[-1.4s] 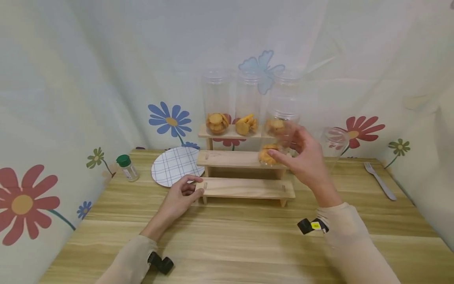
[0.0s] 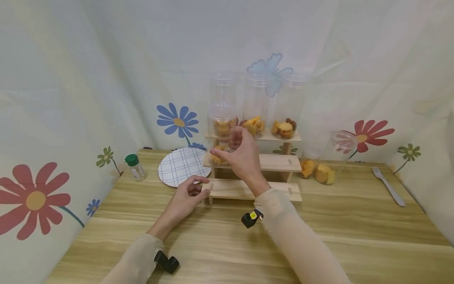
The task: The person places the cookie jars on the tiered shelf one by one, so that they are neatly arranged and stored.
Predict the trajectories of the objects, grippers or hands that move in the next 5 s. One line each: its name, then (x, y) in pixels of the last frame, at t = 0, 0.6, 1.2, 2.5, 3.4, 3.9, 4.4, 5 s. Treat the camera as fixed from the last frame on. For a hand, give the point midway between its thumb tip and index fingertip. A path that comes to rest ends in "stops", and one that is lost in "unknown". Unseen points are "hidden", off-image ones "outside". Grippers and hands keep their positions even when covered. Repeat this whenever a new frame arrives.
right hand: (217, 141) (217, 142) (224, 142) (332, 128) (346, 139) (337, 147) (329, 155) (326, 158)

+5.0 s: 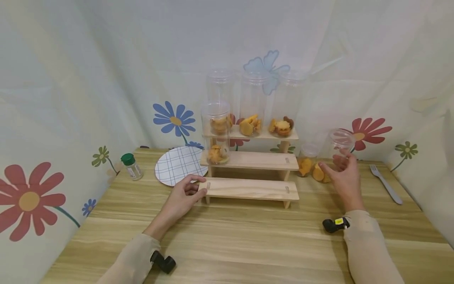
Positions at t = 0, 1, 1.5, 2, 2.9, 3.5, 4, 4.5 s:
tall clear jar of yellow cookies: (331, 156) (336, 152) (349, 134) (348, 125) (275, 130) (251, 135) stops
right hand: (324, 156) (326, 153) (339, 136) (334, 129) (266, 133) (245, 140) (245, 141) (246, 144)

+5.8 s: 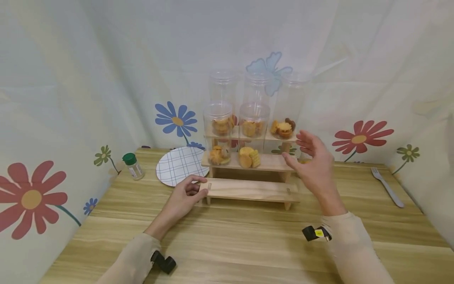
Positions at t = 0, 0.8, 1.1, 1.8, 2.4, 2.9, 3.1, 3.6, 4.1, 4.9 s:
small clear cookie jar: (307, 163) (307, 163) (307, 163) (308, 162) (308, 163) (308, 163) (310, 162) (319, 152) (319, 141) (293, 145)
right hand: (285, 143) (315, 144) (309, 151) (302, 160) (301, 162) (301, 163) (303, 161) (311, 150) (309, 141) (285, 146)

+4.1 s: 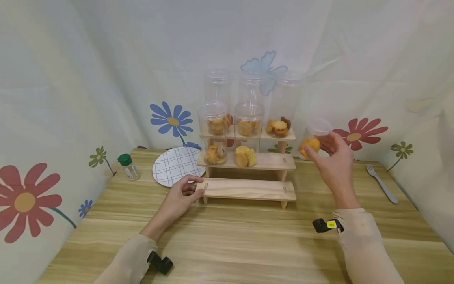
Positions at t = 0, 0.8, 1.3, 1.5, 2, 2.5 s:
small clear cookie jar: (314, 140) (288, 143) (282, 145) stops
right hand: (304, 140) (280, 145) (275, 147) (276, 148) (276, 149) (280, 151)

